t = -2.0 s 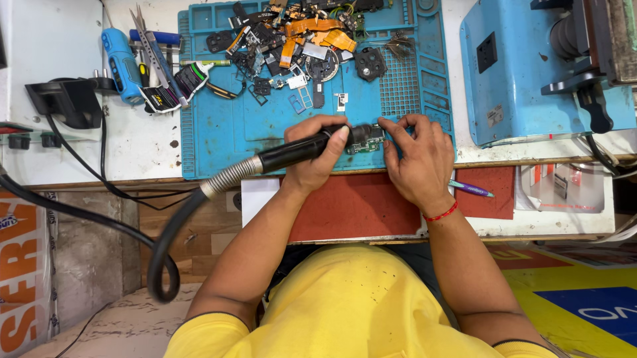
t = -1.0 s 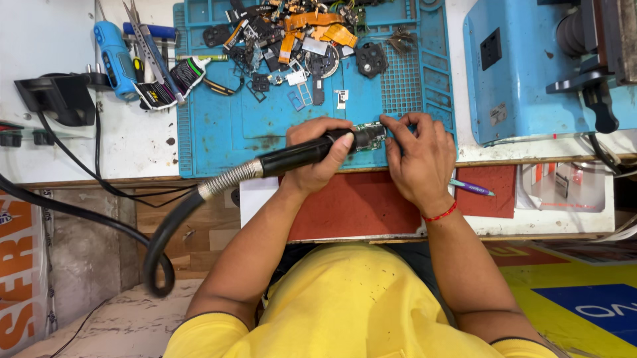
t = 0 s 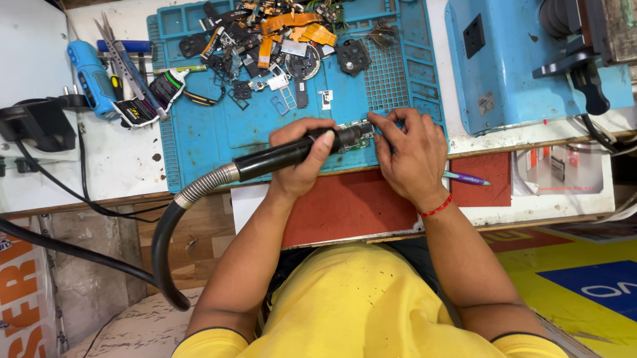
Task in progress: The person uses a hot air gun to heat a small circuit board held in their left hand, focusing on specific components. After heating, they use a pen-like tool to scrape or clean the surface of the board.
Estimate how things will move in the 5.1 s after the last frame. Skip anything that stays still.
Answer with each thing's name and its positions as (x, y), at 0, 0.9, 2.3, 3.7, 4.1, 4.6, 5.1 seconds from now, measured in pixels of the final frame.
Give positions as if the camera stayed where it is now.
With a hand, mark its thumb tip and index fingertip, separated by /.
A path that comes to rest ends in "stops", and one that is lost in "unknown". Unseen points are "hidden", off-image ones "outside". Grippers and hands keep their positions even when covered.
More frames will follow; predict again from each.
left hand: (332, 138)/(333, 127) (334, 144)/(337, 129) (327, 143)/(330, 131) (321, 137)/(326, 130) (320, 135)/(325, 129) (316, 130)/(317, 122) (317, 132)/(318, 123)
right hand: (377, 138)/(369, 116) (375, 139)/(368, 116) (374, 139)/(368, 118) (363, 150)/(365, 118) (364, 150)/(366, 119) (367, 147)/(368, 123) (374, 138)/(372, 121)

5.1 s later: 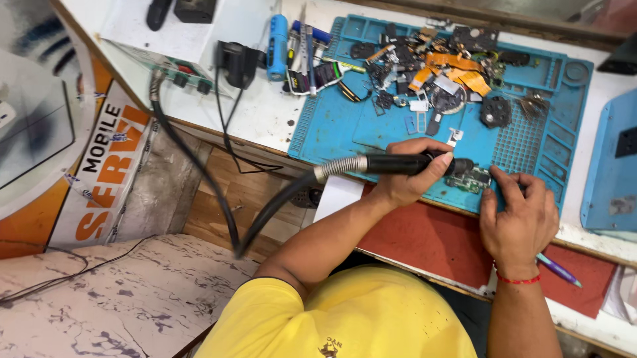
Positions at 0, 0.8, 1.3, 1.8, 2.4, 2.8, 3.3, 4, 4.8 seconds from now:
black hot air gun with hose: (406, 164) (405, 158) (404, 157) (406, 158) (402, 160) (390, 161) (456, 82) (418, 96) (425, 96)
small green circuit board: (468, 178) (470, 169) (469, 170) (468, 168) (470, 177) (456, 182) (462, 165) (456, 156) (467, 153)
left hand: (446, 157)/(447, 150) (452, 152)/(453, 145) (455, 157)/(457, 149) (451, 156)/(453, 150) (451, 155)/(457, 150) (432, 166)/(441, 165) (508, 97)/(509, 105) (467, 116)/(466, 118) (476, 120)/(471, 120)
right hand: (486, 187)/(492, 171) (488, 184)/(495, 162) (487, 183)/(493, 161) (486, 183)/(491, 161) (489, 189)/(495, 168) (475, 197)/(482, 181) (485, 175)/(489, 156) (471, 166)/(476, 147) (478, 163)/(485, 141)

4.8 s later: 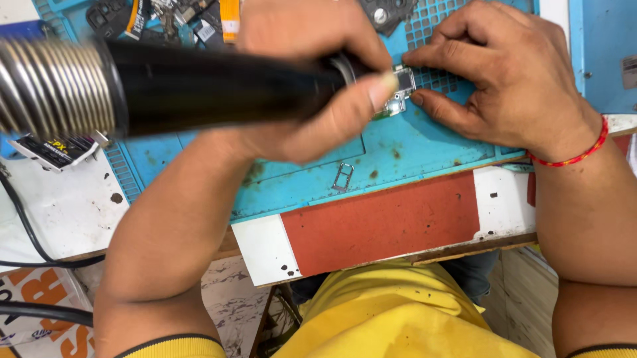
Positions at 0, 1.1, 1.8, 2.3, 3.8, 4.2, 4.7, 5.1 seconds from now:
black hot air gun with hose: (239, 89) (246, 85) (253, 87) (239, 102) (232, 100) (243, 95) (252, 115) (269, 113)
small green circuit board: (394, 94) (386, 106) (390, 103) (401, 96) (404, 94) (394, 103) (413, 87) (402, 100)
left hand: (374, 83)/(365, 79) (381, 89)/(366, 79) (379, 93)/(362, 85) (376, 90)/(365, 85) (377, 97)/(374, 96) (378, 94)/(380, 87) (389, 97)/(380, 87) (378, 102)/(379, 92)

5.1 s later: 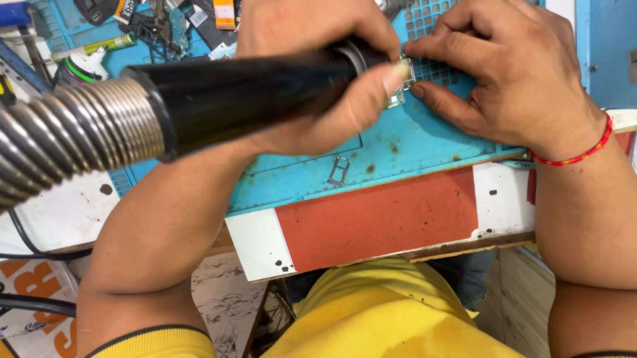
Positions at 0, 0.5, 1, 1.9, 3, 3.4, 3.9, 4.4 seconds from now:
black hot air gun with hose: (264, 92) (233, 89) (221, 82) (236, 76) (260, 37) (284, 48) (266, 39) (280, 47)
small green circuit board: (399, 87) (397, 95) (394, 102) (390, 99) (383, 87) (382, 91) (381, 95) (389, 91)
left hand: (375, 82)/(376, 72) (382, 75)/(379, 67) (376, 65)/(375, 60) (382, 80)/(369, 83) (384, 37)/(380, 40) (401, 61)/(385, 69) (397, 36)/(384, 45) (396, 62)/(374, 61)
right hand: (417, 93)/(418, 55) (422, 91)/(421, 53) (418, 93)/(420, 56) (415, 98)/(410, 59) (427, 90)/(422, 45) (425, 86)/(423, 43) (426, 89)/(422, 45) (425, 89)/(422, 51)

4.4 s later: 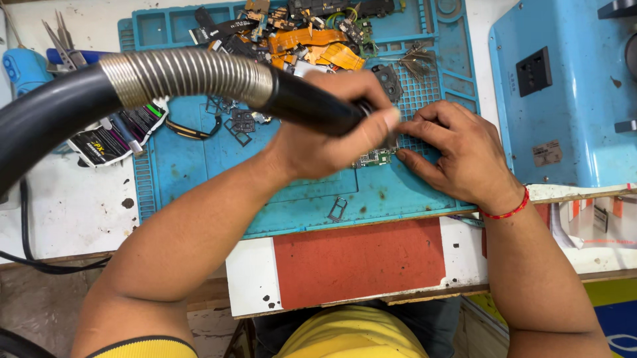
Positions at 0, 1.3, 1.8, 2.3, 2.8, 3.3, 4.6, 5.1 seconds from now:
black hot air gun with hose: (318, 107) (321, 116) (306, 108) (301, 94) (327, 114) (315, 124) (315, 120) (309, 126)
left hand: (389, 124)/(374, 124) (395, 126)/(377, 129) (385, 121)/(372, 124) (384, 120)/(368, 126) (390, 136)/(374, 131) (396, 134)/(378, 134) (384, 134)/(363, 136) (384, 132)/(365, 139)

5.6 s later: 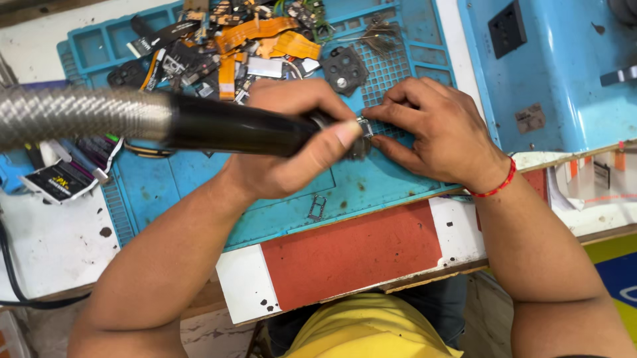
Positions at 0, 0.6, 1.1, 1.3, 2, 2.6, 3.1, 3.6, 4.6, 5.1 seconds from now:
black hot air gun with hose: (254, 131) (236, 94) (256, 122) (257, 115) (255, 109) (240, 123) (241, 121) (265, 127) (249, 119) (252, 130)
small green circuit board: (361, 130) (343, 138) (361, 130) (346, 138) (344, 138) (346, 143) (344, 138) (355, 138) (350, 143) (363, 134)
left hand: (345, 119)/(335, 121) (338, 102)/(331, 110) (346, 120)/(338, 121) (344, 115)/(333, 114) (345, 112)/(333, 114) (333, 109)/(330, 107) (341, 110)/(328, 108) (354, 129)/(337, 128) (338, 120)/(325, 124) (344, 120)/(333, 119)

